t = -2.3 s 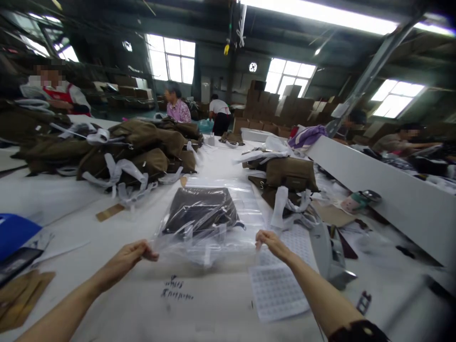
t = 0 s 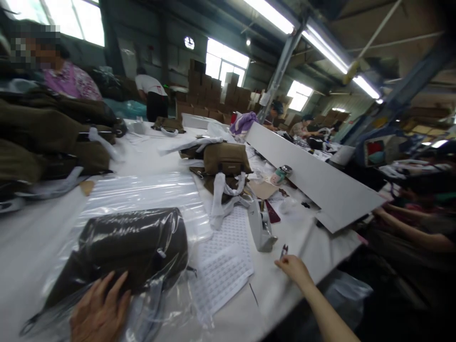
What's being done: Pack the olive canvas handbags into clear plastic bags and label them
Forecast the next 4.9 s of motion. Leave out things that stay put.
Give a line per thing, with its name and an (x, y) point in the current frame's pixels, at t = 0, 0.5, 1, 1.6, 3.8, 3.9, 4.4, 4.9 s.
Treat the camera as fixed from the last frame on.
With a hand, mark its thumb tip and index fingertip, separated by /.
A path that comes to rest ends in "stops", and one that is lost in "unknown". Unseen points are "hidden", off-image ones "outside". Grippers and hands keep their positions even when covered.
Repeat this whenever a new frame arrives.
olive handbag in clear plastic bag: hidden (129, 260) (138, 250) (129, 263) hidden (112, 279) (101, 300) (114, 284)
right hand: (273, 256)/(280, 262) (103, 288)/(113, 276) (199, 261)/(179, 269) (184, 281)/(174, 285) (259, 248)/(265, 254) (229, 247)/(233, 253) (74, 303)/(85, 291) (103, 286)/(102, 251)

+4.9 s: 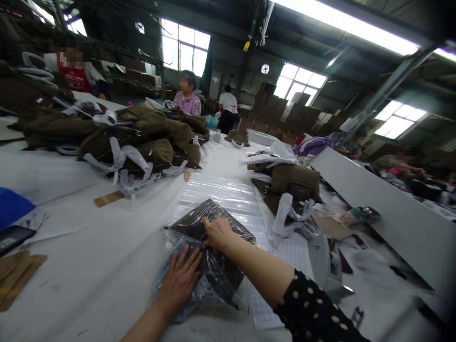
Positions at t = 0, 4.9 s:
right hand: (203, 250)/(204, 224) (260, 294)/(268, 259)

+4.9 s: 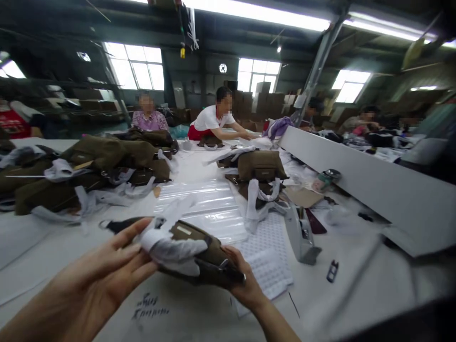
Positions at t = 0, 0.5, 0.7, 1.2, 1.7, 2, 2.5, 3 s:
olive canvas handbag: (187, 254) (168, 298) (168, 298) (162, 300) (161, 303) (164, 266) (162, 308) (169, 270)
right hand: (219, 284)/(224, 248) (227, 271)/(226, 260) (223, 275)/(224, 256) (212, 260)/(212, 259) (198, 266)/(207, 251) (197, 245)/(205, 223) (206, 261)/(212, 239) (184, 266)/(187, 240)

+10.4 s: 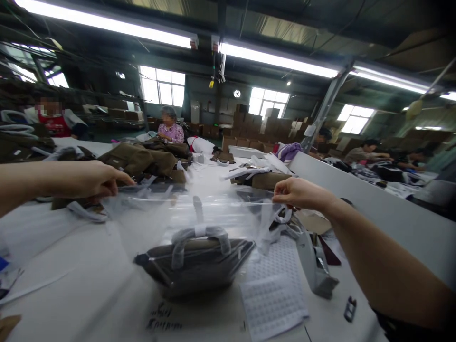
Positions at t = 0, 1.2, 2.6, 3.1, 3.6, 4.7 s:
olive canvas handbag: (196, 266) (205, 231) hidden hidden (205, 248) (203, 244)
clear plastic bag: (196, 242) (204, 234) hidden hidden (202, 271) (201, 258)
left hand: (111, 146)/(116, 151) (149, 226)/(151, 237) unknown
right hand: (272, 200)/(276, 203) (248, 225)/(250, 233) unknown

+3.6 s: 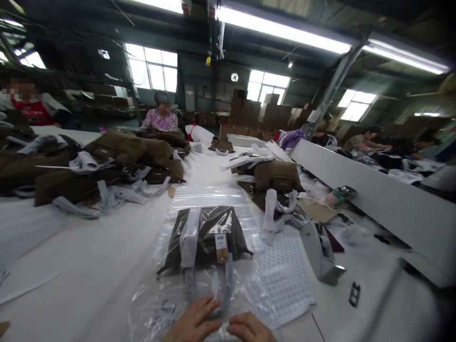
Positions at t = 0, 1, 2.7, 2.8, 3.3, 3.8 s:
clear plastic bag: (204, 261) (203, 249) stops
white sheet of label stickers: (285, 293) (286, 289) (276, 276) hidden hidden hidden
left hand: outside/(221, 320) (288, 274)/(278, 266) (266, 251)/(266, 243) (240, 248)/(243, 242) (166, 230)/(169, 223) (171, 220)/(177, 212)
right hand: (232, 338)/(224, 324) (297, 279)/(295, 265) (285, 256)/(284, 261) (273, 244)/(270, 247) (178, 205)/(179, 208) (176, 208)/(177, 212)

